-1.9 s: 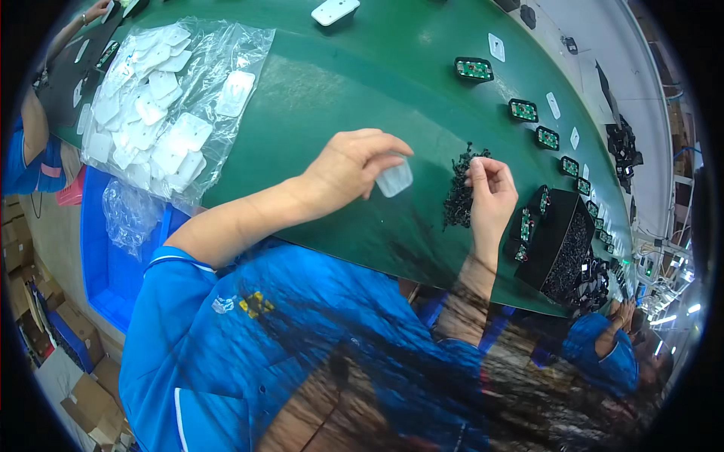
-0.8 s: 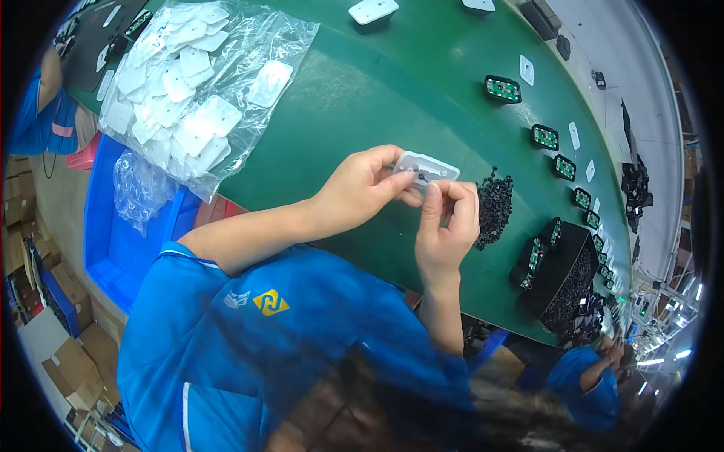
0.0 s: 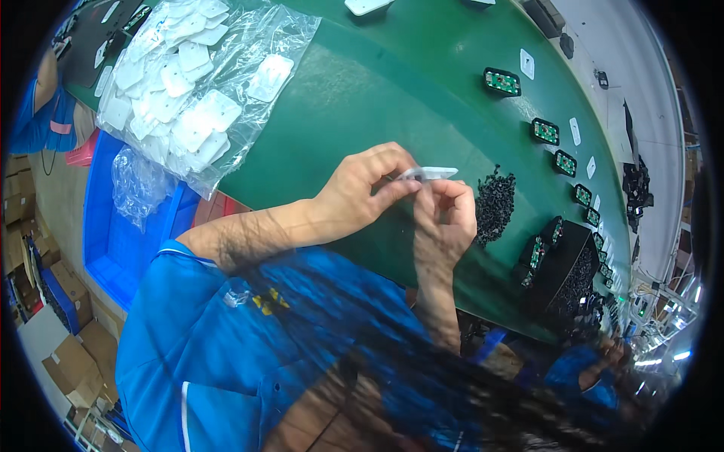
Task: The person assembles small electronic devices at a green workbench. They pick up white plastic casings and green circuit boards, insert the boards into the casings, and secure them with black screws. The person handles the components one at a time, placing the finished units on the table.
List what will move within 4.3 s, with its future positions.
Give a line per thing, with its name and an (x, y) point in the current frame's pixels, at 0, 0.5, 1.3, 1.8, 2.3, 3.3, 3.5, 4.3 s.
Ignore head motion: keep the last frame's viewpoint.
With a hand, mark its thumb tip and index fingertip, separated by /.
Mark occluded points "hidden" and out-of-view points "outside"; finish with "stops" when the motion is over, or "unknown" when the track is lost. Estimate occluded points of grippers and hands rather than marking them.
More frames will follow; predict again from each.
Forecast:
white plastic cover: (428, 174) (417, 173) (384, 144) (391, 158) stops
small black screw: hidden hidden (382, 138) (386, 155) stops
left hand: (407, 182)/(410, 179) (404, 177)/(406, 177) (375, 124)/(379, 121) (286, 95)/(302, 83) (195, 68)/(196, 53) (195, 35)/(203, 13) (183, 36)/(193, 23) (434, 198)/(445, 193)
right hand: (420, 184)/(429, 186) (414, 184)/(426, 171) (411, 159)/(428, 144) (509, 147)/(512, 141) (511, 176)/(512, 173) (501, 179)/(509, 179) (498, 170)/(503, 174) (449, 200)/(463, 184)

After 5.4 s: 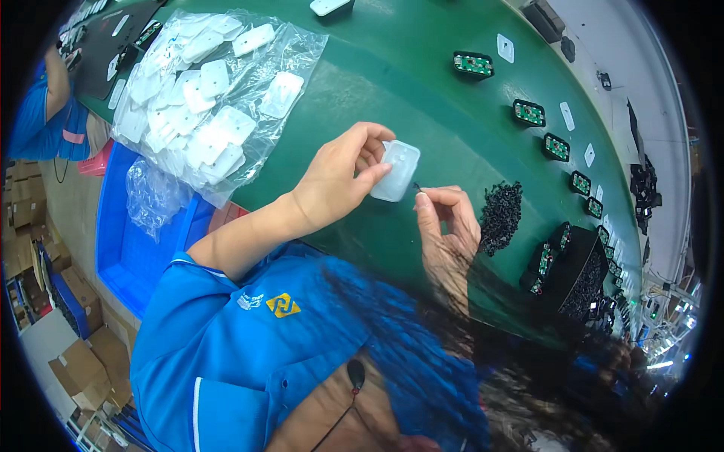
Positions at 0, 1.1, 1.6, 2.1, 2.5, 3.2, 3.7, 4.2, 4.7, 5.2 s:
white plastic cover: (395, 172) (419, 179) (413, 178) (411, 178) (359, 102) (380, 107) (377, 98) (385, 69) (391, 46) (396, 28)
black casing with circuit board: (473, 64) (473, 64) (473, 64) (473, 64) (473, 64) (450, 116) (406, 102) (389, 106) (412, 93) (397, 41)
small black screw: (417, 188) hidden hidden (407, 176) (357, 98) (379, 108) hidden hidden hidden hidden
left hand: (380, 168)/(388, 142) (399, 187)/(405, 178) (400, 182)/(404, 183) (387, 165)/(401, 154) (352, 80)/(356, 76) (371, 132)/(376, 100) (356, 101)/(382, 73) (356, 112)/(388, 94) (389, 103)/(400, 77) (387, 29)/(374, 32)
right hand: (419, 198)/(422, 195) (408, 191)/(417, 199) (409, 189)/(422, 181) (412, 182)/(426, 184) (464, 95)/(479, 86) (456, 123)/(469, 109) (423, 125)/(426, 94) (403, 124)/(402, 94) (417, 96)/(418, 80) (514, 118)/(518, 108)

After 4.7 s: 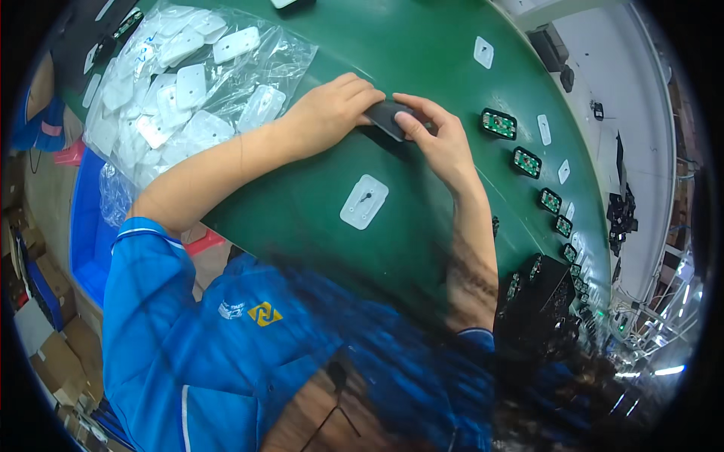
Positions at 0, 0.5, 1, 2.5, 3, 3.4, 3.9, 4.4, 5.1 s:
white plastic cover: (375, 61) (384, 39) (384, 22) stops
white plastic cover: (483, 52) (483, 52) (483, 52) hidden hidden (482, 43) (455, 5) (480, 20) (480, 20)
black casing with circuit board: (390, 118) (383, 53) (382, 35) stops
black casing with circuit board: (499, 123) (499, 123) (495, 115) (485, 69) (489, 64) (475, 53) (449, 17) (476, 32) (476, 32)
black casing with circuit board: (526, 162) (526, 162) (526, 162) (526, 162) (526, 162) (526, 162) (526, 162) (526, 162) (510, 136)
left hand: (366, 124)/(380, 97) (373, 37)/(358, 38) (421, 14)/outside (452, 52)/(486, 54) (476, 62)/(487, 51) (479, 35)/(466, 35) outside outside (506, 145)/(528, 110)
right hand: (395, 120)/(398, 99) (494, 146)/(501, 135) (490, 122)/(510, 111) (491, 73)/(495, 58) (492, 57)/(492, 49) (569, 83)/(566, 78) (485, 394)/(483, 391) (430, 351)/(433, 357) (461, 390)/(463, 382)

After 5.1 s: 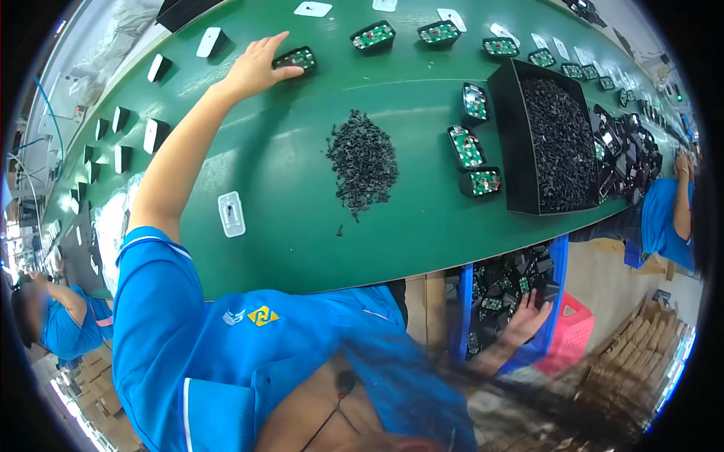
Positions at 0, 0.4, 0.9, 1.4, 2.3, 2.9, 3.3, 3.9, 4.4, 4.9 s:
white plastic cover: (231, 214) (231, 214) (231, 201) (227, 221) hidden hidden (199, 96) (185, 99) (172, 102) (172, 102)
white plastic cover: (312, 9) (312, 9) (312, 9) (312, 9) (312, 9) (312, 9) (312, 9) (312, 9) (281, 24) (268, 28)
black casing with circuit board: hidden (336, 248) (254, 224) (260, 233) (208, 227) (210, 203) (202, 107) (194, 106) (188, 105) (188, 105)
black casing with circuit board: (294, 62) (300, 67) (300, 67) (300, 67) (300, 67) (300, 67) (300, 67) (279, 103) (288, 114) (287, 115)
left hand: (299, 71)/(285, 32) (250, 184)/(226, 160) (246, 223)/(229, 197) (228, 226)/(227, 198) (224, 234)/(221, 210) (232, 204)/(223, 187) (199, 95)/(203, 102) (239, 31)/(223, 30) (309, 30)/(322, 16) (315, 46)/(313, 37)
right hand: (547, 304)/(548, 292) (333, 262)/(349, 238) (282, 226)/(280, 196) (287, 235)/(274, 198) (256, 216)/(233, 200) (243, 176)/(243, 164) (323, 78)/(324, 73) (289, 111)/(286, 85) (315, 120)/(292, 98) (313, 121)/(294, 98)

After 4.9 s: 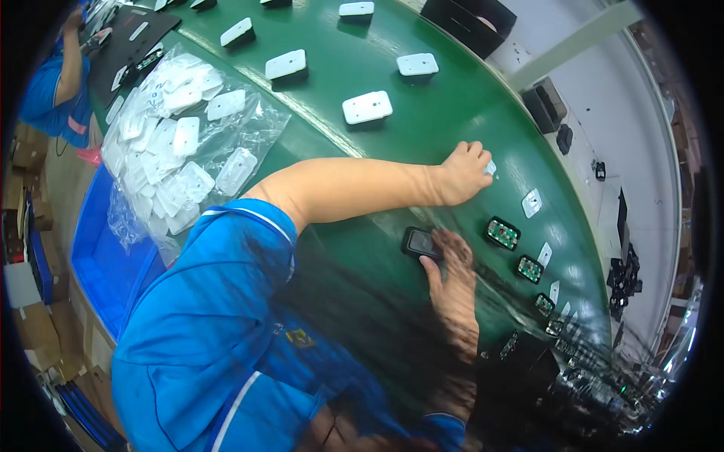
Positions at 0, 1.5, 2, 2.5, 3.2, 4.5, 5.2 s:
white plastic cover: (488, 166) hidden hidden (487, 132) (487, 125) stops
white plastic cover: (532, 203) (532, 203) (532, 203) (532, 203) (529, 188) hidden (469, 179)
black casing with circuit board: (423, 244) (471, 172) (497, 155) (484, 143) (484, 137) stops
black casing with circuit board: (502, 234) (502, 234) (502, 234) (502, 234) (484, 240) (474, 200) (472, 165)
left hand: (474, 186)/(480, 177) (461, 167)/(475, 161) (490, 159)/(483, 149) (469, 122)/(454, 114) (509, 188)/(517, 168) (437, 185)/(470, 190) (461, 170)/(456, 158)
right hand: (426, 260)/(437, 234) (479, 176)/(484, 158) (515, 157)/(516, 152) (482, 240)/(508, 212) (479, 240)/(494, 236) (471, 211)/(480, 191) (492, 204)/(512, 189)

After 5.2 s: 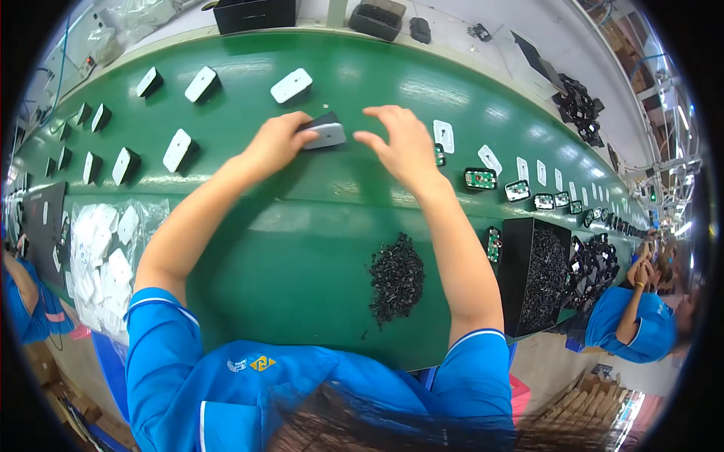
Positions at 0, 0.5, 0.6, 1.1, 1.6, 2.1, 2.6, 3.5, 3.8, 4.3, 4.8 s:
white plastic cover: (324, 136) (277, 129) (275, 127) (257, 126) stops
white plastic cover: (443, 136) (443, 136) (443, 136) (443, 136) (434, 125) (427, 127) hidden hidden hidden hidden (405, 99)
black casing with circuit board: (320, 122) (283, 140) (281, 139) (273, 140) (265, 141) (265, 141) (265, 141) (265, 141) (265, 141) (265, 141) hidden
black casing with circuit board: (439, 155) (418, 149) (422, 159) (413, 170) (412, 178) (462, 150) (418, 131) (413, 130) (407, 131) (416, 121) (406, 111)
left hand: (315, 134)/(307, 126) (272, 125)/(261, 126) (272, 123)/(260, 122) (404, 123)/(376, 104) (429, 131)/(412, 104) (409, 131)/(414, 111) (381, 129)/(406, 117) (363, 135)/(404, 122) (382, 141)/(401, 120) (401, 127)/(401, 110) (398, 95)/(390, 100)
right hand: (359, 139)/(369, 112) (409, 156)/(426, 140) (413, 158)/(430, 151) (402, 179)/(419, 164) (410, 192)/(422, 170) (463, 166)/(477, 143) (423, 140)/(423, 118) (422, 139)/(416, 119) (417, 137)/(413, 116) (417, 120)/(412, 108) (489, 156)/(485, 144)

